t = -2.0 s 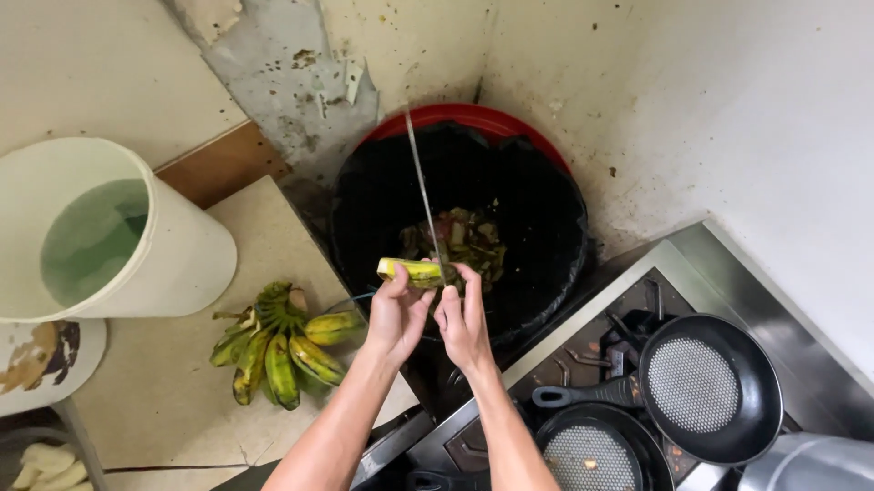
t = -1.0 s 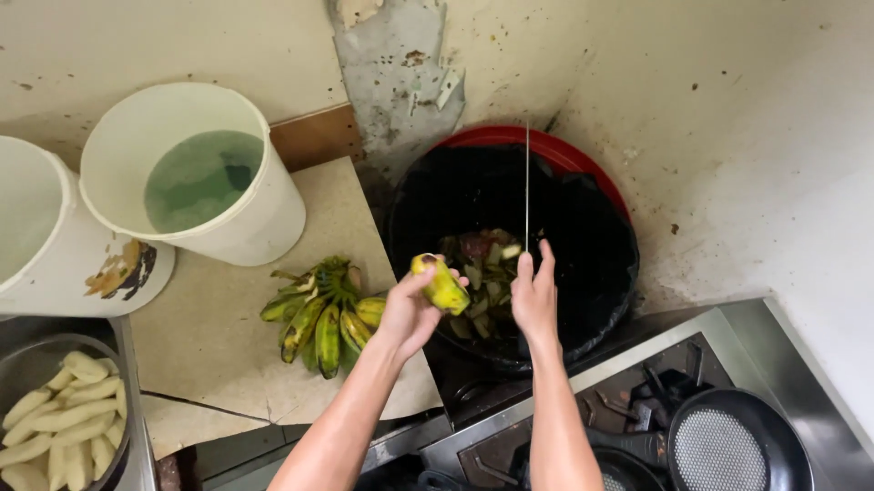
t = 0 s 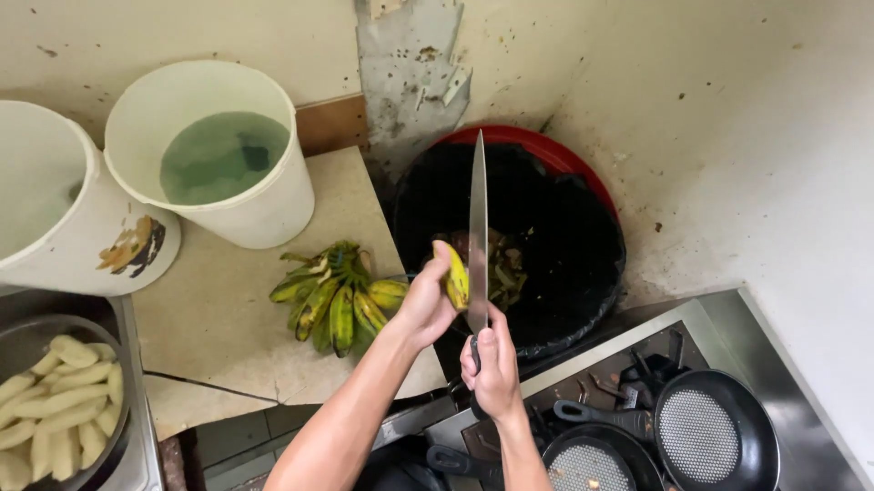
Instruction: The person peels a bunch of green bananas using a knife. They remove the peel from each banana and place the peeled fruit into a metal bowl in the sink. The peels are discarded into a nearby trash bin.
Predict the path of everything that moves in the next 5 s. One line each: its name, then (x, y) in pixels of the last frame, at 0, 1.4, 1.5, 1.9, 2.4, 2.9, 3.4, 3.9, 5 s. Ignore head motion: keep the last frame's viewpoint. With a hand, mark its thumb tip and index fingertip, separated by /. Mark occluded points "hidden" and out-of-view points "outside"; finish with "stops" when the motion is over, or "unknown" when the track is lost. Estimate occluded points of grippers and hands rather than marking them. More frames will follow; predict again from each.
large kitchen knife: (478, 266) (496, 275) (490, 278) (479, 285) (489, 280) (490, 275) (503, 257) (517, 255) (506, 275)
short yellow-green banana: (453, 274) (465, 294) (462, 289) (455, 278) (462, 288) (459, 291) (466, 285) (460, 286) (450, 279)
left hand: (445, 243)/(470, 261) (459, 265)/(464, 277) (454, 258)/(464, 274) (449, 252)/(457, 263) (461, 274)/(465, 271) (467, 305)/(462, 285) (479, 304)/(462, 273) (469, 294)/(462, 270) (446, 267)/(445, 260)
right hand: (485, 332)/(474, 301) (502, 319)/(483, 296) (498, 325)/(478, 299) (486, 335)/(465, 311) (500, 328)/(477, 303) (506, 319)/(478, 290) (511, 314)/(472, 367) (526, 305)/(482, 362) (498, 336)/(482, 302)

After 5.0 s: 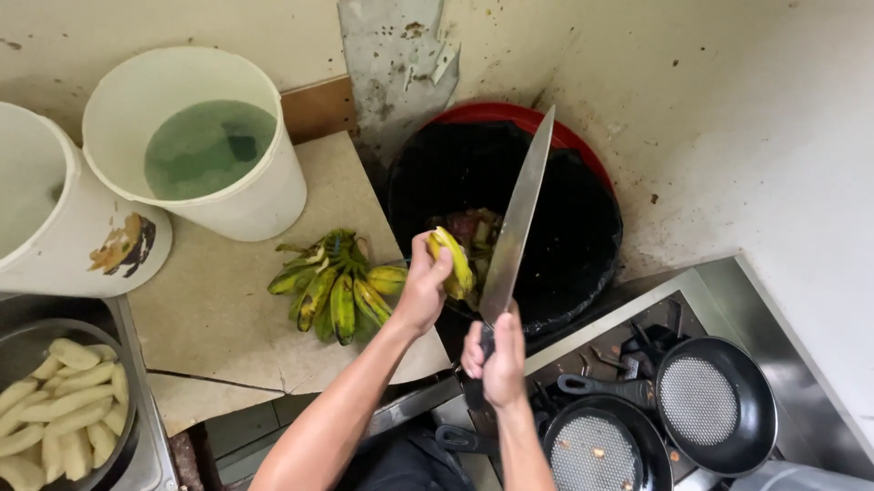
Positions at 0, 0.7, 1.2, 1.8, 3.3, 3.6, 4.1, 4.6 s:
large kitchen knife: (509, 254) (475, 329) (464, 338) (472, 321) (505, 204) (519, 217) stops
short yellow-green banana: (452, 261) (422, 216) (416, 214) (414, 210) (466, 262) (469, 270) (454, 266) (456, 272)
left hand: (447, 248)/(446, 242) (439, 231)/(425, 195) (439, 227)/(416, 195) (414, 209)/(411, 178) (477, 262)/(461, 251) (468, 258)/(470, 256) (453, 241)/(454, 261) (483, 273)/(467, 254)
right hand: (503, 315)/(486, 282) (504, 383)/(488, 363) (480, 385)/(469, 362) (483, 378)/(467, 357) (477, 271)/(515, 233) (482, 268)/(517, 231) (462, 279)/(507, 236) (469, 272)/(514, 234)

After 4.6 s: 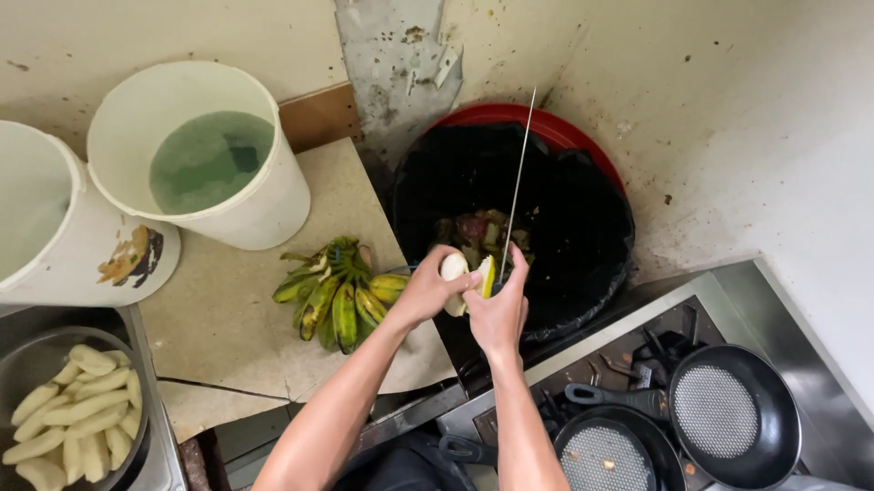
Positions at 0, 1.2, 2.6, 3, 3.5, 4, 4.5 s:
large kitchen knife: (512, 218) (578, 233) (496, 334) (460, 332) (439, 362) (385, 416) (392, 427)
short yellow-green banana: (455, 280) (407, 264) (110, 391) stops
bunch of green bananas: (339, 292) (339, 292) (352, 290) (353, 307) (313, 287) (341, 309) (352, 303)
banana peel: (485, 277) (544, 223) hidden hidden hidden hidden hidden
left hand: (481, 280)/(465, 261) (380, 239)/(401, 235) (297, 305)/(295, 277) (317, 329)/(317, 318) (288, 329)/(299, 312) (320, 353)/(327, 336) (332, 359)/(334, 315)
right hand: (466, 281)/(512, 241) (550, 211)/(586, 228) (492, 388)/(504, 370) (460, 385)/(470, 364) (442, 423)/(449, 402) (396, 458)/(393, 449) (402, 468)/(408, 461)

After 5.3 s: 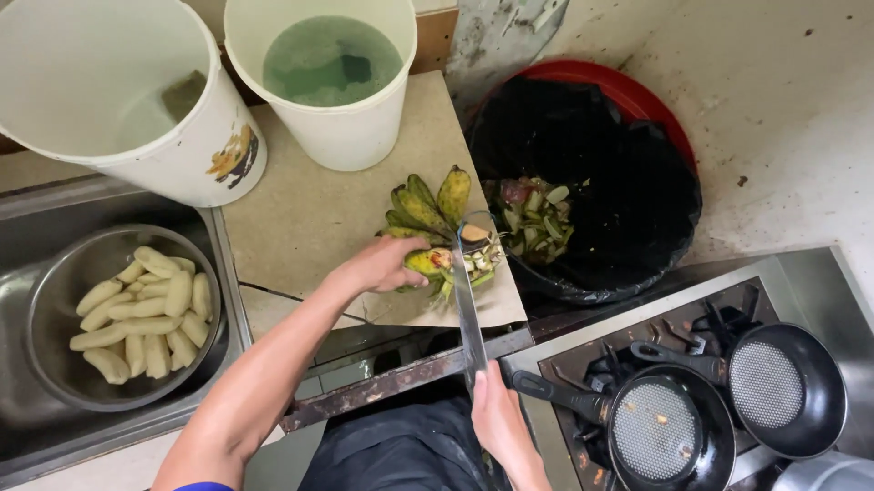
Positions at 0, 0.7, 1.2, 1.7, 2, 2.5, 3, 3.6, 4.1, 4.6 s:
large kitchen knife: (472, 344) (462, 302) (471, 306) (465, 306) (528, 266) (601, 181) (626, 159) (656, 154) (622, 178) (605, 182)
yellow-green banana with reddish blemish: (426, 261) (431, 259) (443, 261) (473, 246) (478, 219) (552, 189) (584, 181) (568, 184) stops
left hand: (428, 286)/(430, 244) (437, 276)/(429, 247) (464, 283)/(450, 251) (480, 244)/(475, 243) (486, 219)/(498, 213) (556, 172)/(552, 178) (594, 163)/(577, 180) (585, 180)/(575, 175) (570, 143)/(563, 165) (563, 156)/(569, 166)
right hand: (480, 376)/(485, 364) (464, 336)/(464, 338) (476, 338)/(463, 338) (464, 324)/(456, 331) (515, 312)/(516, 294) (595, 242)/(595, 213) (626, 208)/(630, 185) (666, 175)/(664, 187) (640, 222)/(610, 204) (606, 234)/(588, 217)

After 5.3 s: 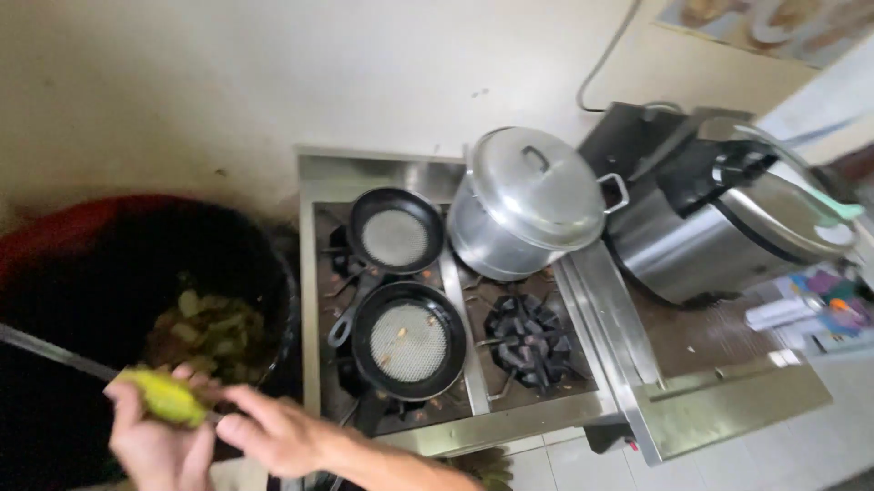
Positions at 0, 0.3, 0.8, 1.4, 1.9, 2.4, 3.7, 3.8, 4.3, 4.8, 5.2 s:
large kitchen knife: (109, 375) (142, 388) (66, 421) outside outside outside (53, 461) (84, 466) (153, 467) (167, 468) (155, 483)
yellow-green banana with reddish blemish: (164, 397) (136, 411) (50, 449) outside outside outside outside outside outside outside outside
left hand: (111, 382)/(153, 374) (86, 401)/(125, 385) outside/(40, 440) outside outside outside outside outside outside outside outside
right hand: (225, 422)/(208, 392) (210, 412)/(180, 411) (127, 426)/(101, 445) (64, 420)/(35, 441) (47, 405)/(22, 429) (34, 408)/(20, 452) (116, 466)/(100, 450) (148, 462)/(136, 450) (228, 451)/(213, 450) (225, 458)/(210, 452) (204, 485)/(191, 481)

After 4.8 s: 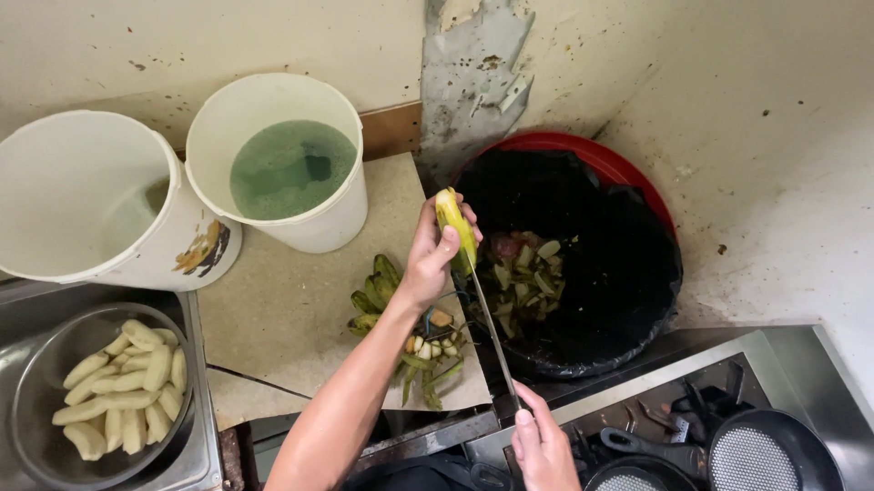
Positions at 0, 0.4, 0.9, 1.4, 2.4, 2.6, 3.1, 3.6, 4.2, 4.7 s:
large kitchen knife: (500, 357) (488, 353) (485, 354) (579, 251) (546, 244) (553, 241) (560, 248) (560, 248) (542, 256) (547, 253)
yellow-green banana with reddish blemish: (456, 229) (456, 223) (450, 217) (482, 262) (501, 299) (504, 285) (501, 282) (494, 294) (493, 307) (497, 312)
left hand: (454, 228)/(462, 200) (454, 228)/(445, 200) (463, 226)/(435, 180) (488, 266)/(470, 225) (501, 316)/(509, 261) (509, 283)/(486, 257) (482, 249)/(492, 280) (494, 262)/(489, 270) (492, 270)/(491, 286) (486, 273)/(504, 280)
right hand: (521, 410)/(512, 382) (498, 399)/(488, 374) (495, 402)/(490, 378) (497, 312)/(544, 301) (512, 288)/(536, 265) (518, 288)/(548, 266) (502, 287)/(542, 265) (509, 289)/(551, 266) (503, 308)/(529, 271) (507, 296)/(540, 270)

